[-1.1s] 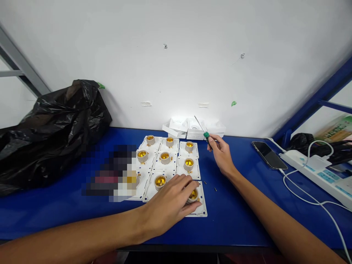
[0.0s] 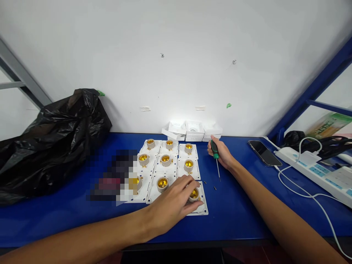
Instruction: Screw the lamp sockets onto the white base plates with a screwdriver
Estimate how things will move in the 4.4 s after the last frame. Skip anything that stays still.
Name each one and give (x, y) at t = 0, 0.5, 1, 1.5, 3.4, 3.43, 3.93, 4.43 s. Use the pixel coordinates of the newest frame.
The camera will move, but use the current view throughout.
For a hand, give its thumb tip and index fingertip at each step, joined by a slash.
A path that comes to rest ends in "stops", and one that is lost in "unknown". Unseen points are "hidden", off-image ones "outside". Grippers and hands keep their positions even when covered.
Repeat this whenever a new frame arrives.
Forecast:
green and black screwdriver: (216, 155) (213, 152) (216, 152) (212, 150) (209, 153) (209, 153) (208, 156) (207, 156)
right hand: (206, 138)/(203, 138) (205, 135)/(203, 135) (211, 132)/(208, 141) (210, 133)/(207, 141) (202, 139)/(200, 138) (202, 139)/(200, 138) (199, 142)/(197, 141) (199, 142)/(197, 141)

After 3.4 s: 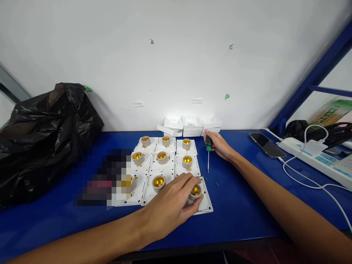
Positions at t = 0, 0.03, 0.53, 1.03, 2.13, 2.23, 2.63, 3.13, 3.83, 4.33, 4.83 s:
green and black screwdriver: (209, 148) (209, 148) (207, 151) (206, 151) (201, 149) (202, 149) (203, 147) stops
small metal screw: (207, 179) (207, 179) (207, 179) (207, 179) (194, 177) stops
left hand: (199, 198)/(204, 188) (199, 198)/(204, 188) (198, 197)/(203, 188) (198, 196)/(204, 186) (195, 181)/(200, 188) stops
right hand: (200, 134)/(198, 132) (200, 134)/(198, 132) (197, 137)/(195, 136) (197, 137)/(195, 136) (199, 130)/(199, 141) (199, 129)/(199, 140) (201, 127)/(202, 139) (204, 125)/(205, 137) stops

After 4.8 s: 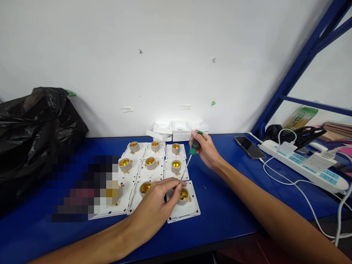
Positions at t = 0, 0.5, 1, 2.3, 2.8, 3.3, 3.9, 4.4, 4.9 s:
small metal screw: (180, 182) (180, 182) hidden (193, 176) hidden hidden hidden hidden hidden
left hand: (182, 184)/(188, 193) (182, 184)/(188, 194) (184, 186)/(189, 189) (186, 203)/(194, 186) (187, 203)/(194, 188) stops
right hand: (191, 131)/(194, 142) (193, 130)/(195, 141) (197, 134)/(196, 145) (192, 136)/(189, 135) unknown

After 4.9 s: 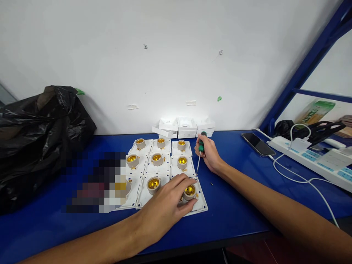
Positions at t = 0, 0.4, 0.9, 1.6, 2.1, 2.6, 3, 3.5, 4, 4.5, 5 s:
green and black screwdriver: hidden (202, 150) (198, 159) (197, 161) (198, 162) (199, 165) (200, 165) (199, 165) (199, 165) (199, 165) (195, 163)
small metal screw: hidden (195, 178) (188, 187) (188, 187) (188, 187) hidden hidden hidden hidden hidden hidden
left hand: (192, 198)/(200, 185) (191, 199)/(194, 179) (191, 198)/(193, 181) (191, 198)/(193, 182) (192, 199)/(193, 179) (192, 198)/(194, 181) (193, 199)/(194, 182) (192, 198)/(193, 182) (192, 198)/(193, 182) (192, 198)/(194, 181) (193, 197)/(195, 178)

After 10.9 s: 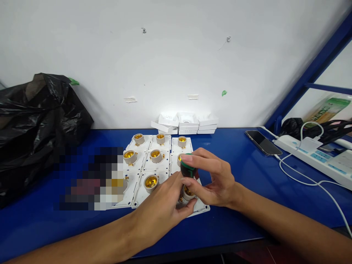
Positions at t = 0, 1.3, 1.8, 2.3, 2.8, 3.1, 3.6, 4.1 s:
green and black screwdriver: (188, 173) (191, 166) (189, 167) (192, 166) (192, 165) (191, 165) stops
left hand: (191, 197)/(194, 190) (191, 197)/(197, 182) (192, 197)/(194, 185) (192, 197)/(196, 184) (191, 197)/(194, 186) (192, 197)/(196, 180) (192, 198)/(194, 184) (192, 197)/(194, 184)
right hand: (184, 180)/(181, 158) (184, 172)/(181, 152) (188, 172)/(183, 145) (184, 175)/(187, 152) (186, 173)/(187, 147) (192, 171)/(190, 136) (192, 173)/(181, 148) (190, 173)/(183, 147)

